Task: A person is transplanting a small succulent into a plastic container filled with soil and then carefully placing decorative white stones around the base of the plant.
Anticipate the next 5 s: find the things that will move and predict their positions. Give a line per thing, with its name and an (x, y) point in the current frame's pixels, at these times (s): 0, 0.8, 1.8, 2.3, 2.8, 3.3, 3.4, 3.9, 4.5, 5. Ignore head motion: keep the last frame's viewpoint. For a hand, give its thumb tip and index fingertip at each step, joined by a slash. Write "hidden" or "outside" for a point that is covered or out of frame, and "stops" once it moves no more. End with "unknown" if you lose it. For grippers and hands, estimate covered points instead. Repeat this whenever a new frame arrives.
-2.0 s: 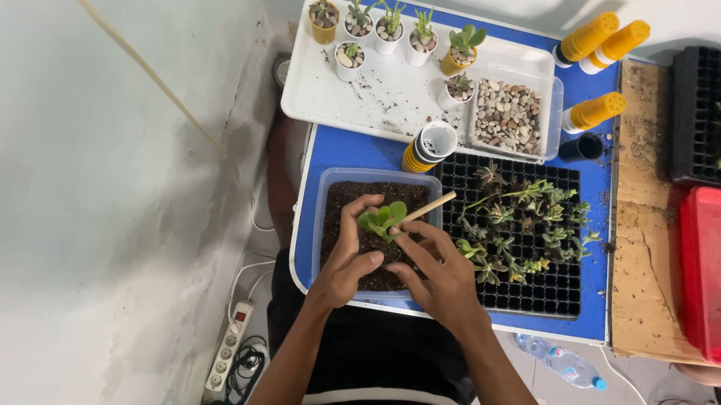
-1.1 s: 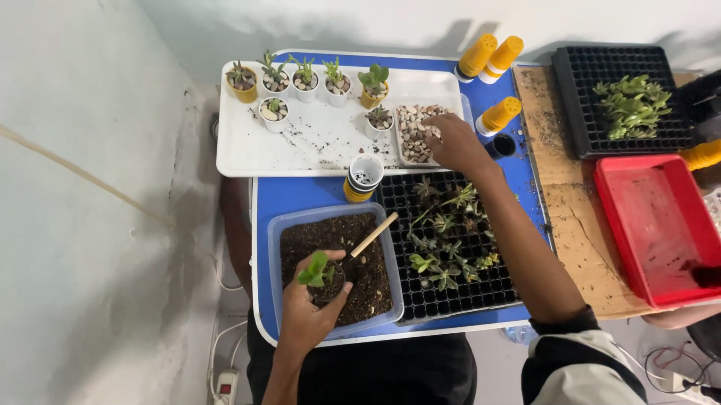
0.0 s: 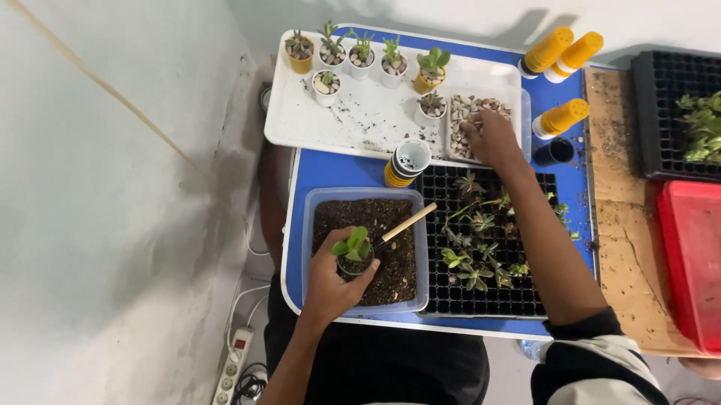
small black pot with green succulent: (354, 253) (343, 248) (346, 254) (344, 261) (345, 256) (344, 256) (345, 255) (343, 260) (341, 262) (344, 267)
left hand: (374, 259)/(364, 231) (369, 260)/(352, 229) (381, 268)/(360, 227) (382, 270)/(364, 238) (380, 265)/(360, 235) (381, 265)/(361, 235) (381, 264)/(362, 236) (376, 265)/(358, 239) (374, 269)/(356, 244) (376, 272)/(357, 249)
right hand: (460, 124)/(471, 121) (464, 118)/(477, 119) (468, 118)/(476, 126) (470, 122)/(476, 131) (468, 119)/(476, 132) (472, 123)/(476, 128) (472, 122)/(476, 129) (469, 118)/(479, 132) (469, 119)/(481, 131) (472, 117)/(485, 133)

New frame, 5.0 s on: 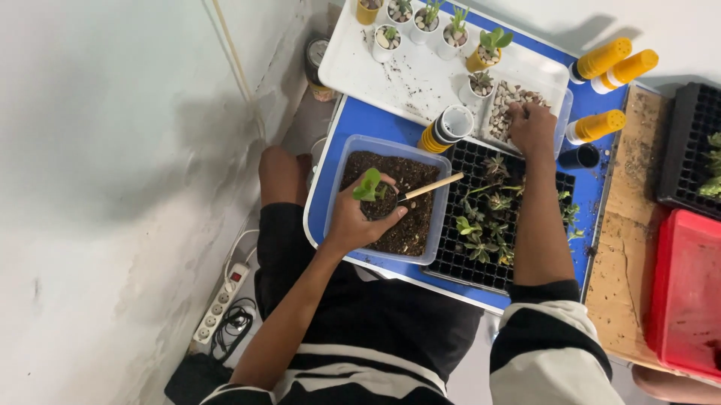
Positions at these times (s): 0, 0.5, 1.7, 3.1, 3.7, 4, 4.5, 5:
small black pot with green succulent: (375, 197) (380, 196) (380, 188) (393, 180) (390, 178) (391, 172) stops
handful of small pale pebbles: hidden hidden (503, 119) (428, 204) (425, 204) (428, 201) (422, 189) (423, 190)
left hand: (402, 207)/(391, 183) (408, 205)/(400, 180) (404, 197)/(395, 172) (400, 187)/(393, 155) (406, 194)/(394, 163) (405, 187)/(400, 151) (400, 177)/(400, 142) (395, 183)/(395, 139)
right hand: (511, 101)/(519, 120) (512, 99)/(518, 117) (510, 110)/(500, 111) (402, 201)/(407, 202) (402, 198)/(400, 201) (415, 194)/(410, 200) (399, 181)/(399, 182) (397, 183)/(403, 180)

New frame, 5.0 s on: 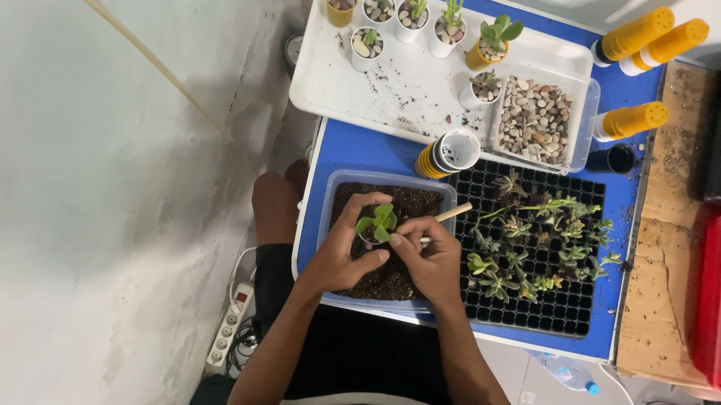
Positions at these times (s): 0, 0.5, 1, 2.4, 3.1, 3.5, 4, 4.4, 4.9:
small black pot with green succulent: (376, 228) (362, 221) (366, 217) (380, 230) (386, 240) (384, 238) (377, 232) (376, 221) (377, 229)
handful of small pale pebbles: (424, 242) (417, 231) hidden (400, 234) hidden hidden (419, 246) (422, 244) (413, 240)
left hand: (388, 246)/(384, 190) (376, 230)/(378, 201) (391, 244)/(375, 189) (398, 244)/(385, 220) (402, 249)/(393, 228) (400, 250)/(391, 227) (394, 247)/(386, 226) (396, 243)/(378, 209) (395, 244)/(377, 223)
right hand: (392, 234)/(399, 231) (413, 233)/(405, 222) (425, 229)/(400, 213) (401, 234)/(401, 226) (397, 236)/(399, 244) (398, 234)/(401, 245) (414, 257)/(418, 236) (418, 248)/(417, 238) (417, 238)/(413, 224)

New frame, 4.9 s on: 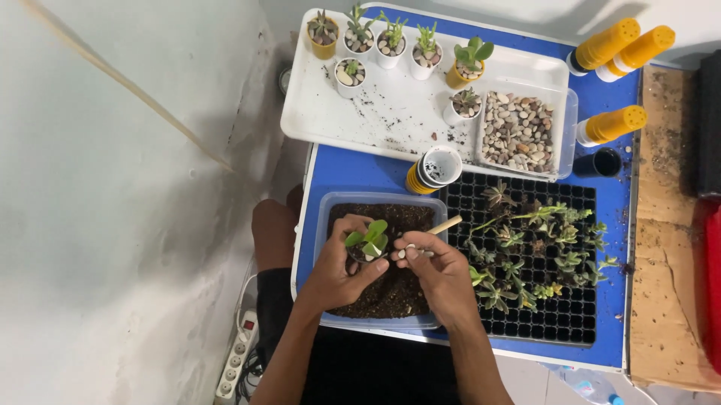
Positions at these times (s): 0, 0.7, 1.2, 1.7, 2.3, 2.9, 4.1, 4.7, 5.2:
handful of small pale pebbles: (407, 253) (411, 244) (416, 240) (411, 250) (410, 255) (412, 248) hidden hidden (419, 244)
left hand: (386, 258)/(367, 238) (385, 265)/(369, 247) (384, 269)/(368, 246) (378, 257)/(367, 243) (381, 267)/(366, 241) (389, 276)/(361, 235) (378, 261)/(376, 222) (377, 259)/(370, 216) (378, 255)/(373, 229)
right hand: (410, 251)/(405, 237) (396, 242)/(397, 226) (403, 244)/(403, 229) (411, 254)/(407, 238) (418, 241)/(405, 232) (410, 253)/(399, 233) (389, 242)/(382, 239) (410, 243)/(401, 244) (423, 258)/(420, 237)

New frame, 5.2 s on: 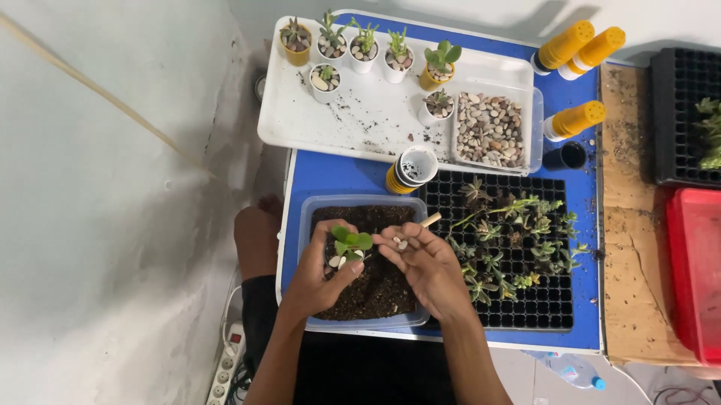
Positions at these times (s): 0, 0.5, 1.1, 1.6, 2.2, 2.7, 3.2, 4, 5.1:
left hand: (359, 256)/(353, 231) (365, 263)/(353, 225) (367, 269)/(355, 226) (360, 263)/(345, 218) (363, 254)/(358, 226) (365, 255)/(359, 228) (368, 260)/(357, 221) (359, 263)/(345, 212) (366, 274)/(352, 249)
right hand: (404, 257)/(400, 236) (393, 245)/(383, 227) (375, 246)/(373, 240) (371, 247)/(371, 238) (359, 245)/(362, 241) (374, 242)/(379, 239) (363, 248)/(373, 250) (392, 249)/(394, 240) (368, 243)/(365, 238)

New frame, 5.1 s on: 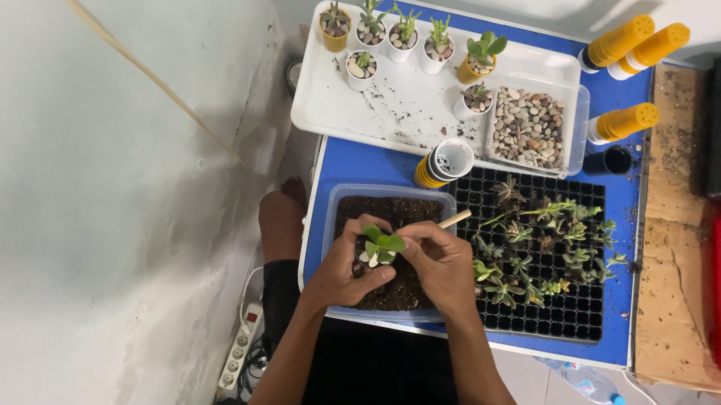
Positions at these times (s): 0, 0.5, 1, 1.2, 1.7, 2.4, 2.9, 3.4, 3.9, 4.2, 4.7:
right hand: (397, 234)/(393, 229) (393, 238)/(390, 238) (400, 234)/(397, 231) (444, 222)/(435, 220) (542, 162)/(534, 145) (502, 130)/(500, 122) (442, 230)/(432, 220) (401, 240)/(392, 227) (392, 240)/(387, 230) (390, 248)/(385, 228) (403, 240)/(384, 229)

